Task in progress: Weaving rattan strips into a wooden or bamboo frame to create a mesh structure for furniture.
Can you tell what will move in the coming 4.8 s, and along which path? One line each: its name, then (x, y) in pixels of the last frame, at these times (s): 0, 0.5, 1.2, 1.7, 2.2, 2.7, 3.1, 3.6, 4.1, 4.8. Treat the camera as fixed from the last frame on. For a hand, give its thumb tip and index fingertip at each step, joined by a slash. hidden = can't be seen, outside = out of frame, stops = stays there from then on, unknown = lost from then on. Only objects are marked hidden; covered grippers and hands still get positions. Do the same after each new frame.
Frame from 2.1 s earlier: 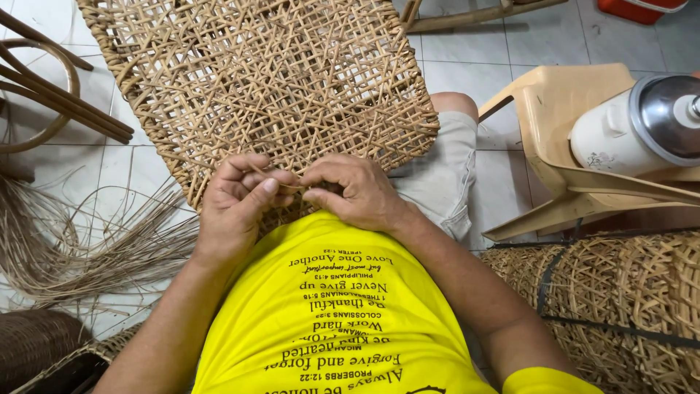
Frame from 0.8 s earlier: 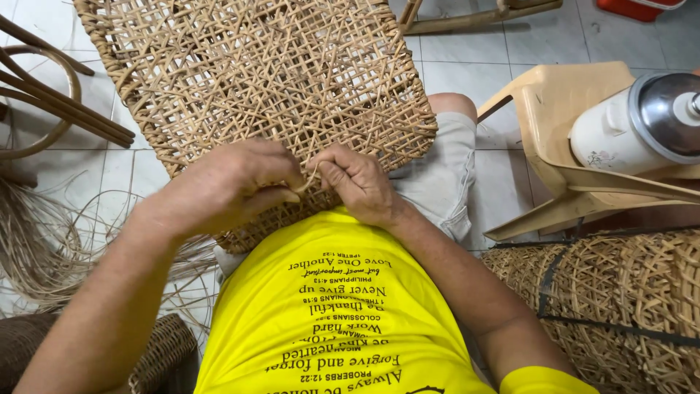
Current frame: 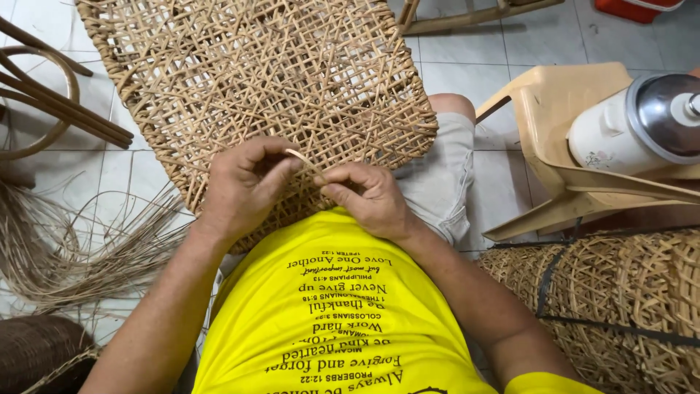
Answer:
thin rattan strip: (307, 163) (312, 165) (303, 149) (295, 135) (297, 158) (327, 184) (333, 184) (329, 189) (345, 200) (304, 175)
left hand: (295, 166)/(296, 152) (315, 189)/(319, 148) (296, 165)/(314, 137) (293, 157)/(309, 127) (282, 155)/(291, 114) (279, 159)/(303, 130) (275, 179)/(295, 159) (289, 180)/(301, 168) (316, 192)/(313, 180) (286, 172)/(275, 117)
right hand: (324, 188)/(317, 182) (307, 182)/(308, 175) (345, 202)/(341, 189) (347, 197)/(357, 205) (361, 208)/(376, 218) (395, 230)/(419, 238) (367, 215)/(371, 220) (346, 206)/(359, 211) (391, 232)/(398, 234) (331, 191)/(347, 202)

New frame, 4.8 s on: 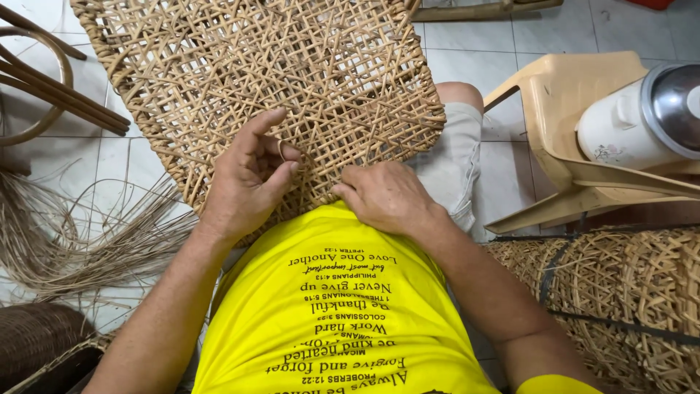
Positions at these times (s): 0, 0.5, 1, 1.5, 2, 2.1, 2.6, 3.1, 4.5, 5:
thin rattan strip: (306, 166) (306, 166) (312, 178) (330, 183) (334, 172) (323, 158) (326, 166) (339, 186) (335, 184) (356, 191)
left hand: (288, 163)/(276, 105) (296, 155)/(288, 102) (310, 179)/(296, 163) (321, 168)/(310, 147) (317, 171)/(314, 162) (316, 168)/(309, 166) (311, 176)/(319, 170) (302, 174)/(314, 170) (299, 168)/(292, 172) (309, 170)/(305, 170)
right hand: (335, 183)/(350, 195) (351, 192)/(362, 202) (351, 194)/(359, 204) (351, 197)/(355, 201) (347, 146)/(317, 127) (331, 149)/(300, 139) (335, 149)/(303, 155) (339, 175)/(334, 171) (359, 203)/(377, 211) (409, 223)/(424, 232)

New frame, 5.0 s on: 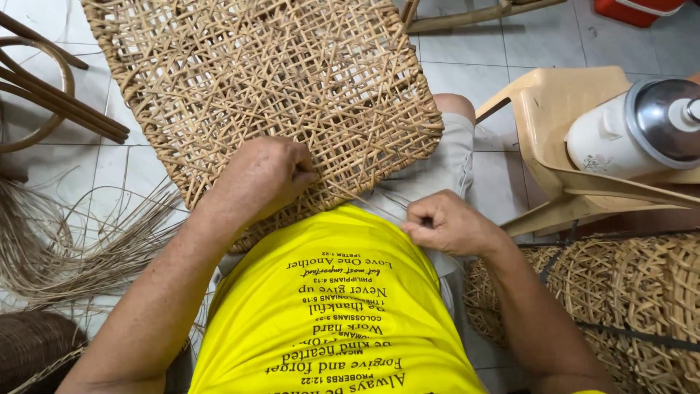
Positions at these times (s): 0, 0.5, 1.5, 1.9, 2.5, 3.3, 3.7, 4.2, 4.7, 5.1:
square woven rattan panel: (261, 82) (262, 82) (259, 83) (256, 84) (272, 92) (267, 92) (260, 86) stops
thin rattan strip: (355, 198) (331, 192) (333, 181) (334, 185) (333, 183) (326, 187) (337, 192) (345, 194) (345, 195) (329, 184)
left hand: (309, 177)/(305, 176) (311, 190)/(307, 181) (308, 185)/(324, 182) (307, 185)/(321, 181) (304, 175)/(302, 176) (299, 176)/(300, 175) (313, 183)/(308, 179) (316, 183)/(316, 178) (315, 193)/(314, 189) (304, 192)/(308, 167)
right hand: (407, 230)/(422, 239) (348, 199)/(352, 212) (344, 197)/(345, 190) (351, 191)/(352, 198) (354, 183)/(353, 187) (347, 193)/(345, 193) (357, 200)/(351, 203) (378, 216)/(366, 216) (361, 212)/(360, 210) (343, 191)/(341, 192)

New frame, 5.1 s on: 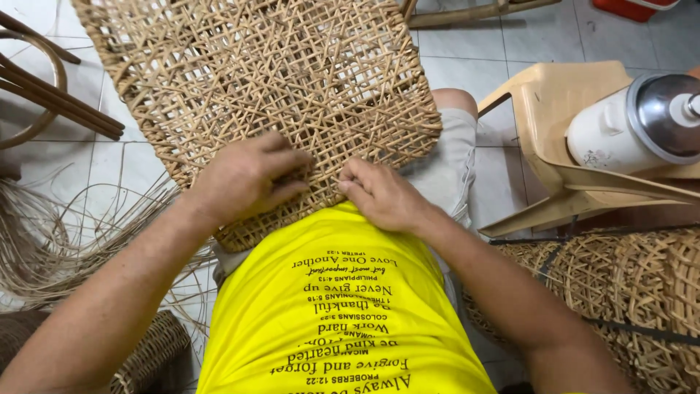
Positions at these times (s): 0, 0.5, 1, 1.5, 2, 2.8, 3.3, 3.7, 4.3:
square woven rattan panel: (257, 79) (265, 86) (256, 88) (256, 85) (273, 92) (267, 87) (269, 85) (267, 90) (259, 78)
thin rattan strip: (328, 181) (327, 180) (330, 181) (331, 181) (332, 184) (345, 190) (351, 182) (343, 189) (332, 188)
left hand: (303, 190)/(307, 164) (291, 181)/(299, 169) (316, 179)/(319, 172) (315, 174)/(307, 172) (295, 181)/(294, 176) (312, 178)/(309, 169) (313, 181)/(308, 172) (305, 180)/(302, 177) (307, 178)/(310, 171)
right hand: (343, 188)/(341, 189) (349, 189)/(339, 183) (352, 185)/(337, 180) (344, 188)/(341, 186) (346, 194)/(347, 192) (370, 211)/(361, 203) (377, 192)/(374, 195) (364, 201)/(365, 204) (344, 192)/(350, 205)

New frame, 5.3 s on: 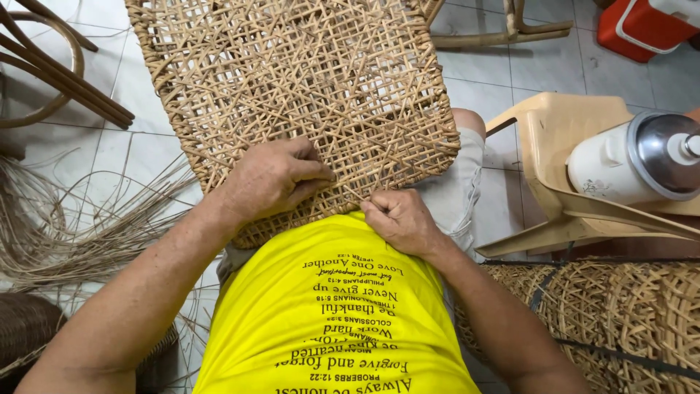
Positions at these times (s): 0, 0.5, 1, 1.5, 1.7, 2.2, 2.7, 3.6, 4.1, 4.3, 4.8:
square woven rattan panel: (288, 85) (304, 99) (286, 86) (284, 82) (290, 89) (290, 86) (276, 84) (284, 84) (289, 86) (287, 85) (287, 79)
left hand: (327, 182)/(330, 175) (310, 178)/(316, 169) (325, 203)/(326, 181) (321, 196)/(323, 188) (304, 157)/(312, 151) (321, 188)/(322, 176) (323, 185)/(320, 180) (304, 179)/(316, 166) (319, 187)/(319, 171) stops
right hand: (363, 203)/(386, 223) (374, 217)/(400, 233) (360, 197)/(361, 199) (359, 203)/(352, 204) (362, 201)/(354, 199) (365, 205)/(355, 203) (362, 201)/(354, 198) (361, 202)/(354, 199) (363, 204)/(355, 199) (362, 204)/(355, 199) (369, 200)/(363, 194)

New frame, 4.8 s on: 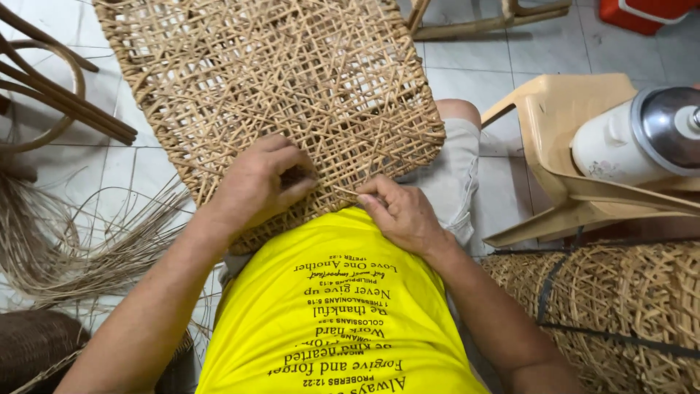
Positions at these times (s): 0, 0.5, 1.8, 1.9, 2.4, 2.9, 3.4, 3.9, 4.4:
square woven rattan panel: (267, 83) (264, 88) (277, 92) (276, 91) (274, 97) stops
thin rattan strip: (346, 190) (353, 196) (352, 194) (353, 193) (368, 196) (390, 205) (383, 185) (369, 208) (374, 222)
left hand: (310, 187)/(309, 173) (241, 172)/(241, 164) (203, 186)/(182, 151) (203, 187)/(180, 153) (208, 180)/(138, 141) (374, 232)/(392, 178) (267, 149)/(284, 143) (322, 211)/(339, 199) (345, 212)/(358, 194)
right hand: (362, 198)/(356, 193) (373, 206)/(374, 211) (376, 198)/(370, 209) (376, 197)/(370, 208) (401, 206)/(395, 213) (426, 216)/(411, 222) (438, 205)/(423, 210) (439, 244)/(420, 245) (423, 252)/(409, 265)

